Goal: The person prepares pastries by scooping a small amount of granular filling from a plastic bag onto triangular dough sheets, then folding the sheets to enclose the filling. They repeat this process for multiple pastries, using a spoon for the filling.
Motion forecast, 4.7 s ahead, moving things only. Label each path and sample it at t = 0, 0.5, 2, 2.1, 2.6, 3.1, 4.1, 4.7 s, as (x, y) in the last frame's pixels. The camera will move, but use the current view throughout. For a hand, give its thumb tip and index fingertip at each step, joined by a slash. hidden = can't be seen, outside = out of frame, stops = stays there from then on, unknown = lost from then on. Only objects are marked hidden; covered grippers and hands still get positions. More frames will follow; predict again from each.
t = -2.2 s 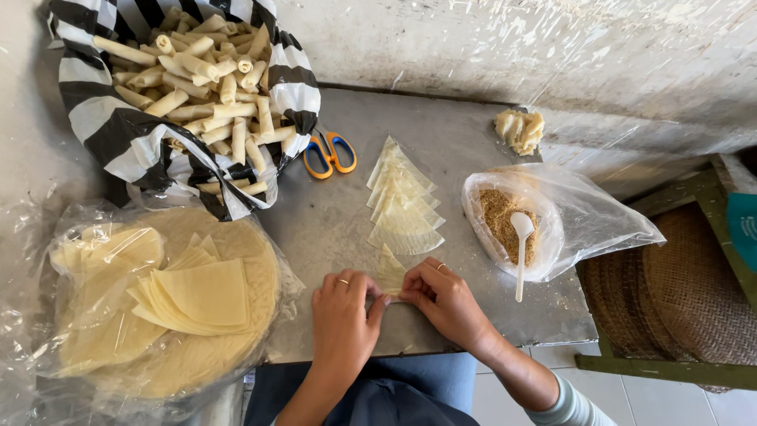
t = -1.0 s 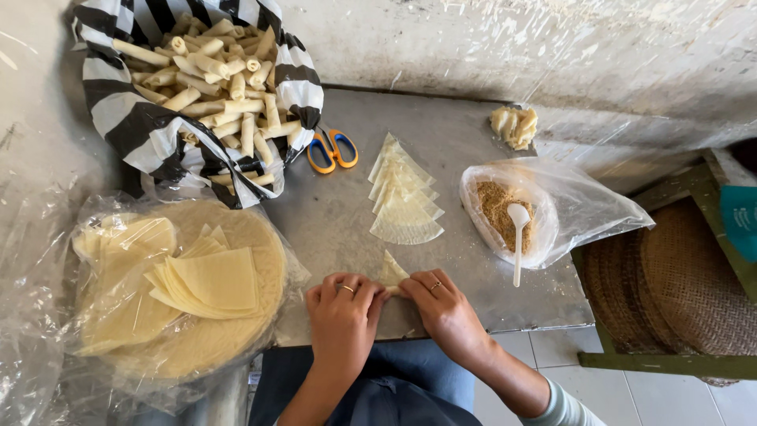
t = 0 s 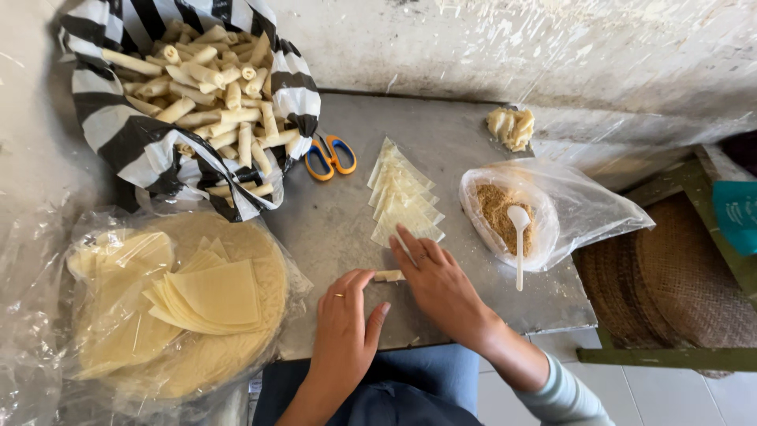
white plastic spoon: (519, 241) (519, 241) (568, 244) (571, 244) (578, 245) (475, 304) (522, 236) (522, 236)
triangular pastry wrapper: (406, 224) (406, 224) (406, 224) (410, 229) (481, 225) (406, 314) (393, 307) (397, 305)
left hand: (386, 306)/(370, 271) (383, 285)/(384, 270) (376, 239)/(360, 229) (380, 236)/(369, 232) (455, 222)/(445, 225) (379, 317)/(365, 315) (362, 314)/(355, 297) (375, 341)/(377, 314)
right hand: (416, 279)/(393, 235) (530, 278)/(513, 251) (591, 245)/(580, 245) (593, 246)/(583, 245) (605, 246)/(590, 247) (512, 304)/(498, 304) (562, 271)/(551, 239) (413, 318)/(425, 306)

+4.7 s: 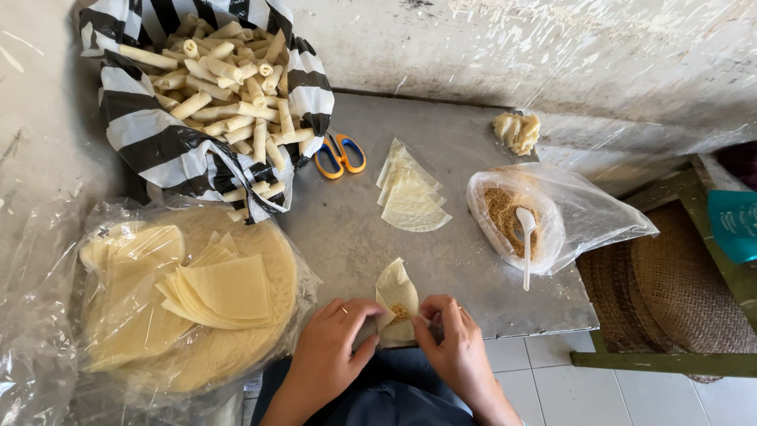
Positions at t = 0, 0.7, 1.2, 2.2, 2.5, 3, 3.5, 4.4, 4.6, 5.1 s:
black and white striped bag of rolls: (208, 97) (208, 97) (208, 97) (208, 97) (208, 97) (208, 97) (208, 97) (208, 97) (217, 89) (208, 70)
triangular pastry wrapper: (397, 304) (390, 292) (390, 288) (391, 293) (391, 296) (389, 305) (383, 267) hidden hidden hidden
left hand: (376, 340)/(378, 313) (382, 323)/(375, 309) (381, 314)/(378, 306) (382, 304)/(374, 304) (384, 308)/(376, 305) (382, 319)/(373, 315) (372, 295)/(366, 258) (223, 219)/(233, 210) (220, 196)/(246, 193) (162, 73)/(151, 53)
right hand: (413, 318)/(426, 306) (396, 318)/(394, 305) (399, 318)/(395, 307) (399, 310)/(400, 304) (401, 317)/(400, 308) (409, 326)/(401, 314) (408, 272)/(387, 234) (247, 166)/(276, 154) (272, 221)/(270, 193) outside

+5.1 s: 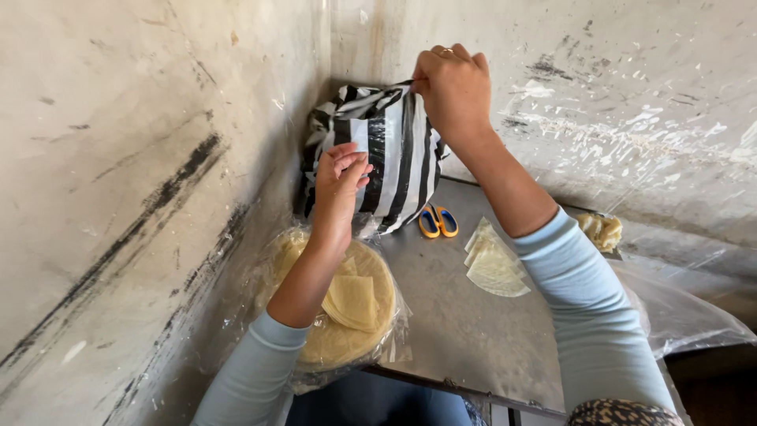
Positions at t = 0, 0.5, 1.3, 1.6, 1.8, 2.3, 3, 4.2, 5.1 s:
white plastic spoon: (593, 318) (593, 318) (593, 318) (593, 318) (593, 318) (593, 318) (593, 318) (636, 343) (528, 361)
triangular pastry wrapper: (497, 272) (497, 272) (497, 272) (497, 272) (497, 272) (490, 268) (509, 342) (494, 336) (498, 336)
left hand: (362, 158)/(354, 148) (378, 170)/(328, 141) (363, 209)/(348, 197) (352, 211)/(344, 185) (352, 209)/(343, 188) (420, 286)/(411, 265) (490, 352)/(470, 337) (471, 339)/(467, 328) (474, 341)/(470, 321)
right hand: (415, 85)/(422, 87) (415, 122)/(392, 101) (360, 133)/(357, 114) (376, 123)/(360, 106) (439, 153)/(426, 142) (485, 296)/(483, 291) (589, 371)/(579, 348) (655, 368)/(656, 362) (563, 392)/(558, 382)

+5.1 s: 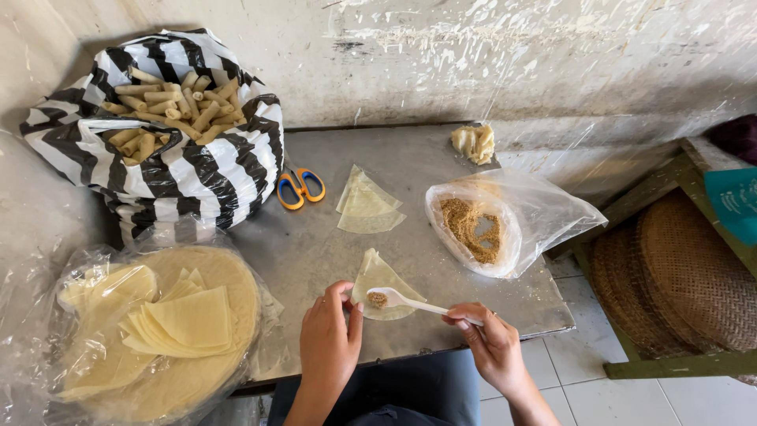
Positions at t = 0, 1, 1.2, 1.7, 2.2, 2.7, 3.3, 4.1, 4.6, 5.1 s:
white plastic spoon: (420, 305) (501, 245) (509, 250) (505, 250) (443, 285) (401, 314) (473, 253) stops
triangular pastry wrapper: (383, 291) (369, 308) (369, 309) (368, 311) (365, 308) (364, 308) (369, 307) (361, 296) stops
left hand: (361, 305)/(350, 286) (351, 327)/(336, 304) (349, 329)/(335, 307) (349, 329)/(332, 307) (342, 326)/(328, 304) (340, 327)/(328, 305) (351, 341)/(344, 311) (350, 337)/(353, 319) (356, 325)/(349, 314) (353, 312)/(347, 309)
right hand: (461, 322)/(454, 314) (528, 263)/(527, 259) (542, 267)/(537, 262) (531, 271)/(531, 264) (495, 299)/(485, 290) (467, 331)/(460, 331) (453, 308)/(460, 281) (370, 326)/(365, 313) (368, 317)/(368, 303) (375, 312)/(368, 304)

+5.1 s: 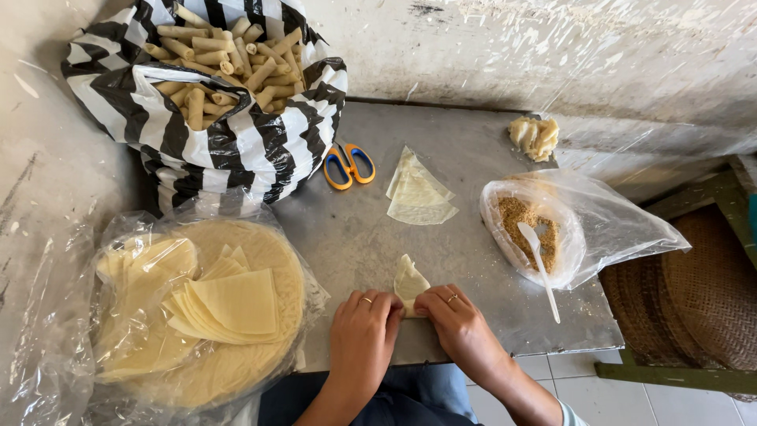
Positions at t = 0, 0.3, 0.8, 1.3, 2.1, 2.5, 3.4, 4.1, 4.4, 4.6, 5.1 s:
triangular pastry wrapper: (420, 199) (420, 199) (420, 199) (420, 199) (420, 199) (420, 199) (420, 199) (433, 186) (423, 243) (432, 292) (435, 299)
left hand: (400, 312)/(395, 308) (404, 314)/(397, 310) (408, 311)/(395, 307) (405, 310)/(398, 307) (388, 309)/(371, 287) (383, 312)/(366, 287) (392, 321)/(384, 304) (386, 324)/(378, 308) (384, 324)/(378, 308) (394, 330)/(391, 311) (413, 316)/(391, 309)
right hand: (425, 315)/(420, 306) (422, 314)/(420, 306) (420, 307)/(422, 301) (428, 313)/(421, 302) (431, 291)/(412, 252) (435, 287)/(413, 262) (319, 97)/(317, 74) (438, 192)/(441, 190) (452, 262)/(439, 254) (449, 338)/(431, 310) (589, 305)/(546, 273)

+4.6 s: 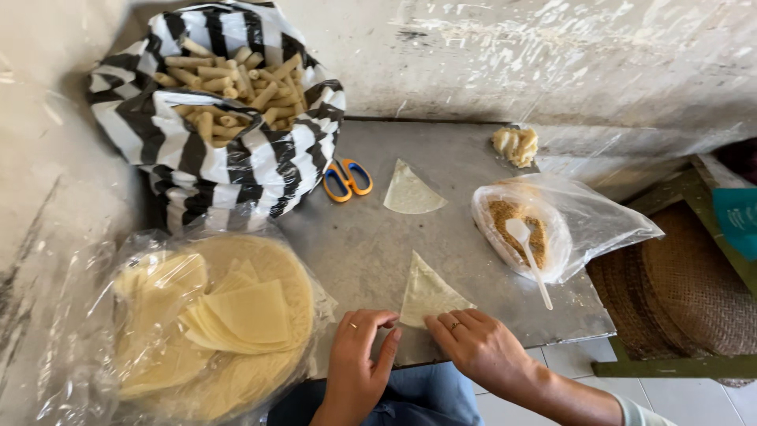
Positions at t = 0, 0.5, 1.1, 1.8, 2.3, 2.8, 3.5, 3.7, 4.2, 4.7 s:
white plastic spoon: (530, 257) (538, 259) (564, 256) (574, 264) (573, 267) (530, 290) (465, 324) (501, 297) (540, 254) (539, 257)
triangular pastry wrapper: (429, 296) (432, 303) (438, 306) (436, 307) (436, 306) (439, 306) (435, 303) (438, 304) (442, 304) (433, 302)
left hand: (396, 334)/(392, 315) (413, 320)/(391, 315) (412, 314)/(400, 313) (412, 315)/(398, 304) (417, 315)/(401, 304) (413, 315)/(401, 299) (409, 322)/(399, 298) (412, 324)/(403, 299) (418, 338)/(423, 313) (417, 336)/(425, 321)
right hand: (448, 339)/(430, 313) (575, 297)/(534, 270) (561, 278)/(566, 267) (580, 281)/(581, 270) (585, 285)/(586, 274) (569, 309)/(559, 297) (505, 342)/(496, 339) (537, 323)/(532, 322) (543, 291)/(539, 274) (455, 314)/(467, 305)

